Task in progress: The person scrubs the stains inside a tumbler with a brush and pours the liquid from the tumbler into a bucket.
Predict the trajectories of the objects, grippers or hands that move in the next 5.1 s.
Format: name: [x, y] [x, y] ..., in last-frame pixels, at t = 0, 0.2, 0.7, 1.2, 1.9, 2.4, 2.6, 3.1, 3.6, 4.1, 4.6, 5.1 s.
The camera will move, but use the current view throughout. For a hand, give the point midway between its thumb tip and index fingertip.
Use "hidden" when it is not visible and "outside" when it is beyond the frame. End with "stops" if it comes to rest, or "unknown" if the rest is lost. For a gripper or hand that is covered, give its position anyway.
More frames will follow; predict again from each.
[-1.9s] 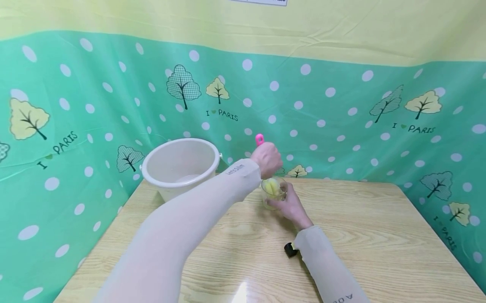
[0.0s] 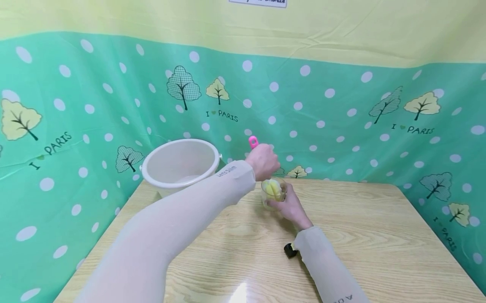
pink-handled sponge brush: [264, 167] [263, 167] [263, 167] [261, 168] [261, 168] [259, 169] [258, 169] [255, 170] [253, 172] [251, 175] [250, 178] [248, 179]
left hand: [261, 170] [261, 172] [261, 173] [260, 171] [259, 172] [258, 175] [256, 174] [254, 176] [253, 178] [253, 179] [251, 182] [249, 183]

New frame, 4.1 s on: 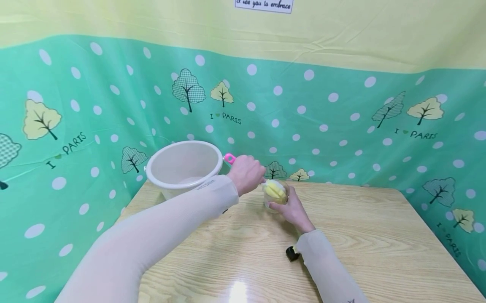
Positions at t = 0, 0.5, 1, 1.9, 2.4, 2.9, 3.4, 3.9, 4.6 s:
left hand: [256, 181] [254, 184] [252, 185] [250, 186] stops

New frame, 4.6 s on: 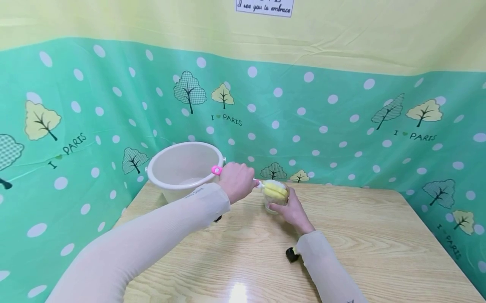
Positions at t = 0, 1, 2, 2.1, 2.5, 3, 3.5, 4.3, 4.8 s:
pink-handled sponge brush: [249, 182] [248, 181] [245, 184] [244, 185] [244, 186] [243, 189] [242, 191] [237, 190] [233, 193]
left hand: [248, 186] [247, 185] [242, 189] [242, 189] [240, 192] [238, 195] [237, 196] [230, 196] [225, 199]

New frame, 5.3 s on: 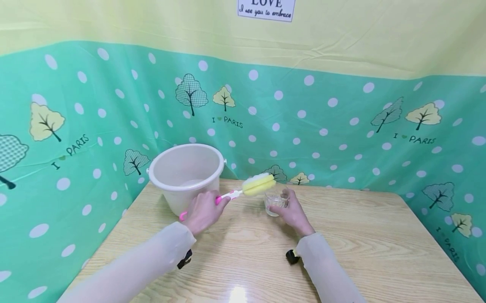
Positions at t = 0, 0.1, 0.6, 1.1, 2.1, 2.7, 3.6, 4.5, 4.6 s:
pink-handled sponge brush: [229, 197] [228, 198] [223, 204] [220, 207] [214, 214] [213, 218] [212, 222] stops
left hand: [221, 204] [220, 205] [214, 212] [210, 216] [205, 223] [203, 227] [203, 230] stops

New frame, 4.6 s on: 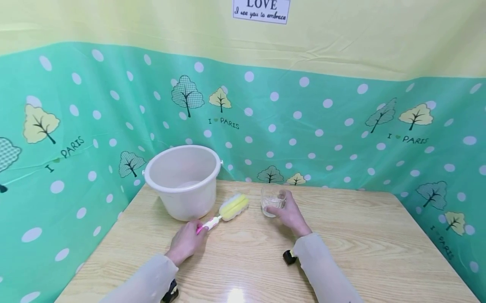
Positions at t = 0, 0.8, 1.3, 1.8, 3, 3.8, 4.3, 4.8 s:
left hand: [200, 233] [202, 235] [203, 236] [203, 236] [197, 229] [191, 223] [188, 218] [178, 210]

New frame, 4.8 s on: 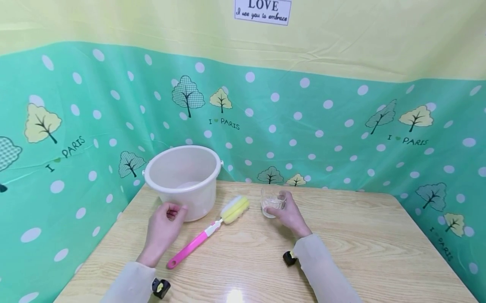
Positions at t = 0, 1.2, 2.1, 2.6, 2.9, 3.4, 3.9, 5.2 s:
left hand: [178, 211] [160, 196] [157, 191] [155, 188] stops

